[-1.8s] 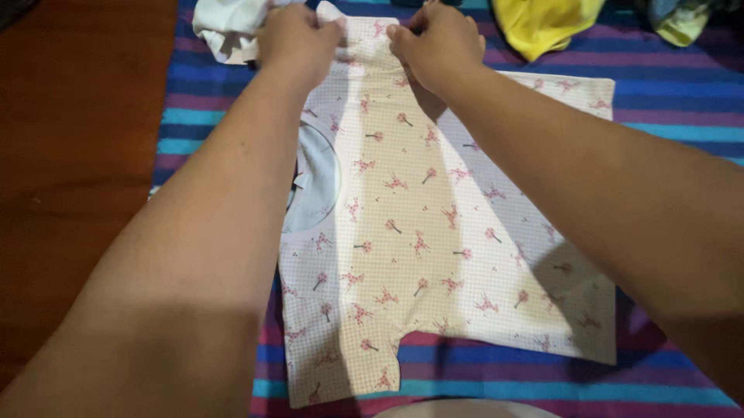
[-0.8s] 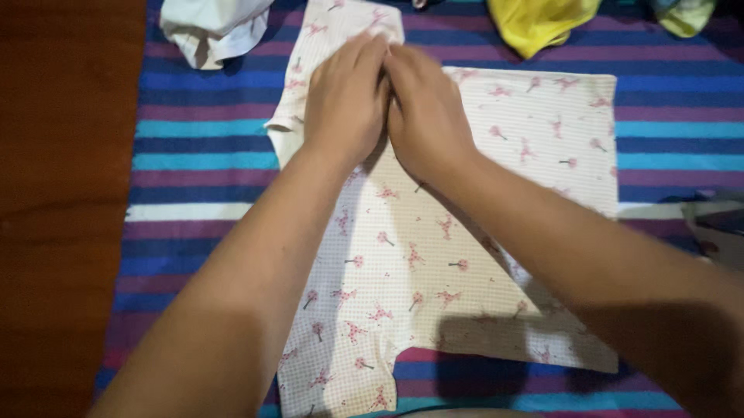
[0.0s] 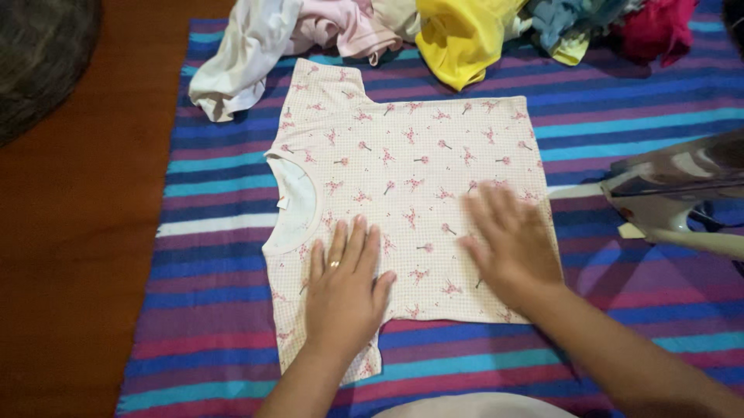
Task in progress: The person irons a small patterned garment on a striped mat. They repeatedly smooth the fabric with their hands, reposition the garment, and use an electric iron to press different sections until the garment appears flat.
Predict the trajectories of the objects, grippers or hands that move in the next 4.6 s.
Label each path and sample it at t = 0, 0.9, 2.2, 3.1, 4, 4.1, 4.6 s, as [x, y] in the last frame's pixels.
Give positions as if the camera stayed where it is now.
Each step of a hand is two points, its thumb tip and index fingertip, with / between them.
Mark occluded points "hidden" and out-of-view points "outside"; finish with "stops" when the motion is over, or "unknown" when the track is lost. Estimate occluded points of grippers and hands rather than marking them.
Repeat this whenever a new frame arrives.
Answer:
cream electric iron: [680, 197] [688, 181] [338, 288] [463, 279] [361, 258] [379, 267] [394, 263]
left hand: [392, 272]/[372, 228] [355, 296]/[321, 257] [234, 317]/[215, 292] [296, 294]/[298, 265] [274, 284]/[249, 258] [275, 285]/[252, 263] [269, 283]/[258, 284]
right hand: [459, 236]/[463, 189] [692, 237]/[719, 228] [324, 300]/[326, 264] [448, 285]/[461, 250] [338, 260]/[359, 229] [359, 271]/[376, 240] [377, 265]/[390, 232]

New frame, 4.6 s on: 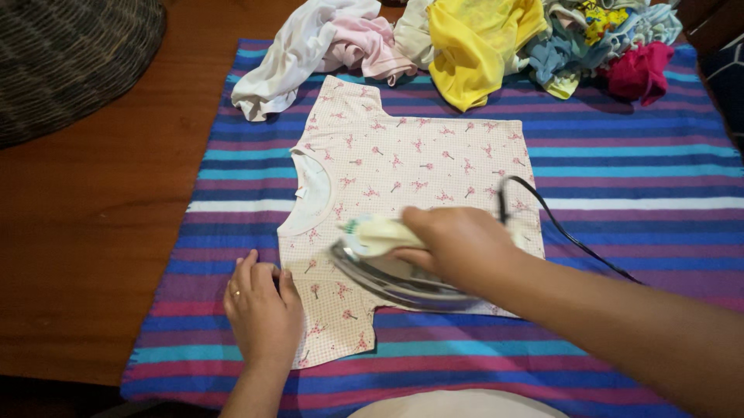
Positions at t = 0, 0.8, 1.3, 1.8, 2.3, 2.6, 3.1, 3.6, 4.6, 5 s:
cream electric iron: [407, 265] [519, 279] [534, 207] [542, 213] [439, 169] [398, 151] [393, 152] [380, 153] [440, 146] [505, 245]
small pink patterned shirt: [401, 203] [401, 203] [401, 203] [401, 203] [401, 230] [407, 234] [390, 230] [405, 219] stops
left hand: [287, 274]/[275, 274] [366, 250]/[359, 221] [406, 241]/[399, 203] [391, 213]/[384, 176] [287, 150]/[284, 145] [301, 122]/[291, 131] [277, 120]/[275, 123] [279, 159]/[274, 150] [307, 258]/[289, 229] [307, 256]/[290, 228]
right hand: [393, 259]/[407, 230] [510, 248]/[529, 212] [536, 156]/[551, 110] [537, 186]/[516, 140] [414, 147]/[420, 103] [369, 129]/[373, 85] [365, 136]/[367, 92] [352, 132]/[356, 93] [419, 116]/[427, 80] [497, 230]/[488, 178]

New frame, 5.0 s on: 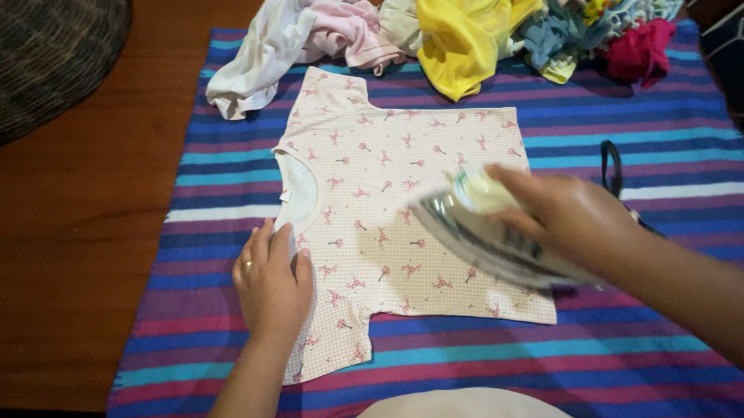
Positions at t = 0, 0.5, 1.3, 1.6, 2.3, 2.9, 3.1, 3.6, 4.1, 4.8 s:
cream electric iron: [506, 236] [437, 253] [492, 260] [560, 204] [505, 144] [369, 129] [351, 124] [392, 155] [351, 139] [549, 154]
small pink patterned shirt: [401, 212] [401, 212] [401, 212] [401, 212] [401, 212] [397, 223] [401, 226] [395, 232] [401, 232] [408, 210]
left hand: [303, 253]/[285, 225] [278, 260]/[272, 228] [316, 235]/[320, 208] [361, 211]/[362, 184] [314, 122]/[302, 102] [280, 81]/[272, 85] [261, 86]/[266, 86] [281, 109]/[267, 115] [263, 109]/[263, 112] [353, 284]/[340, 245]
right hand: [497, 220]/[487, 168] [414, 245]/[399, 198] [481, 251]/[472, 195] [548, 162]/[569, 123] [486, 123]/[495, 78] [342, 111]/[349, 67] [316, 99]/[325, 59] [370, 140]/[367, 96] [322, 116]/[331, 83] [535, 113]/[554, 74]

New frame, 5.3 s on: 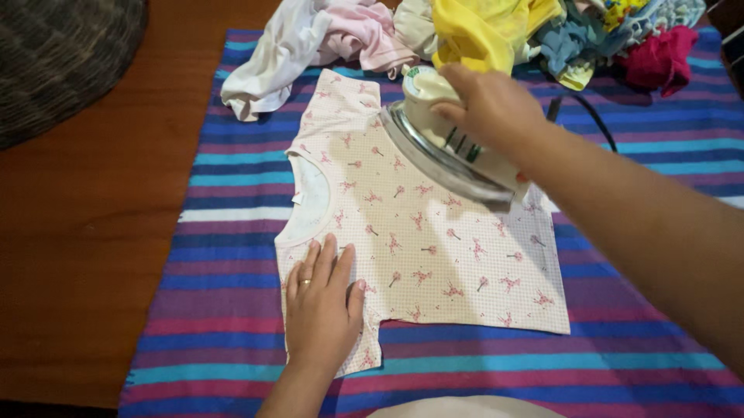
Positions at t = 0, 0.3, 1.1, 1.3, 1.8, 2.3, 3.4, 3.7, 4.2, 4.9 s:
cream electric iron: [453, 145] [485, 219] [369, 270] [361, 299] [425, 264] [576, 266] [538, 231] [521, 170] [482, 187] [499, 258]
left hand: [359, 285]/[346, 248] [359, 284]/[347, 247] [262, 290]/[228, 260] [223, 291]/[181, 263] [303, 254]/[275, 216] [374, 255]/[360, 216] [377, 254]/[364, 216] [376, 254]/[362, 218] [373, 254]/[360, 217] [369, 252]/[358, 218]
right hand: [436, 110]/[446, 75] [479, 192]/[476, 152] [354, 269]/[333, 226] [351, 305]/[318, 264] [411, 251]/[397, 202] [581, 217]/[600, 164] [537, 185]/[554, 140] [506, 119]/[523, 73] [464, 162]/[444, 118] [492, 242]/[469, 191]

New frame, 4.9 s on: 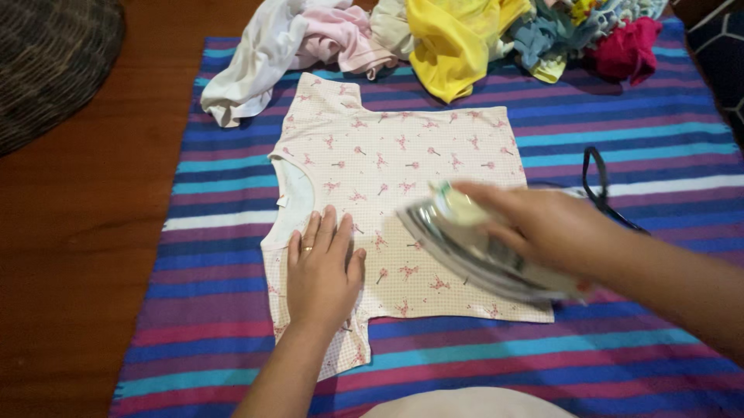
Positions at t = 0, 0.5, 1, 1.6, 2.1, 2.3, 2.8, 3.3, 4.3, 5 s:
cream electric iron: [488, 250] [443, 270] [343, 279] [540, 202] [531, 205] [523, 250] [488, 132] [445, 132] [396, 181] [428, 274]
left hand: [360, 251]/[347, 217] [320, 256]/[306, 222] [235, 247]/[206, 220] [356, 252]/[341, 215] [354, 252]/[340, 217] [355, 253]/[341, 218] [353, 257]/[339, 221] [348, 257]/[336, 221] [351, 258]/[337, 222] [293, 271]/[279, 239]
right hand: [481, 234]/[456, 185] [426, 265]/[384, 225] [324, 276]/[279, 244] [538, 154]/[552, 112] [527, 158]/[540, 117] [515, 212]/[512, 160] [480, 112]/[461, 77] [422, 116]/[416, 71] [369, 154]/[356, 113] [414, 272]/[383, 227]

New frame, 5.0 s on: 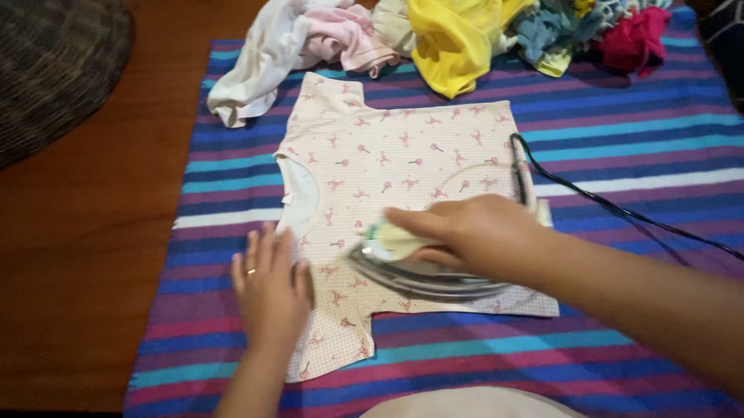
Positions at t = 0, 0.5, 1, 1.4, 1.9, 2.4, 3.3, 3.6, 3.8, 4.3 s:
cream electric iron: [432, 261] [342, 310] [505, 270] [558, 246] [521, 148] [530, 232] [510, 248] [456, 165] [440, 141] [491, 267]
left hand: [301, 261]/[287, 229] [230, 270]/[200, 243] [342, 249]/[327, 212] [371, 254]/[355, 216] stops
right hand: [418, 259]/[387, 215] [326, 329]/[279, 297] [486, 258]/[471, 201] [558, 199]/[567, 150] [514, 91]/[531, 46] [521, 181]/[529, 130] [485, 218]/[470, 159] [440, 132]/[427, 80] [419, 105]/[416, 55] [472, 252]/[441, 191]

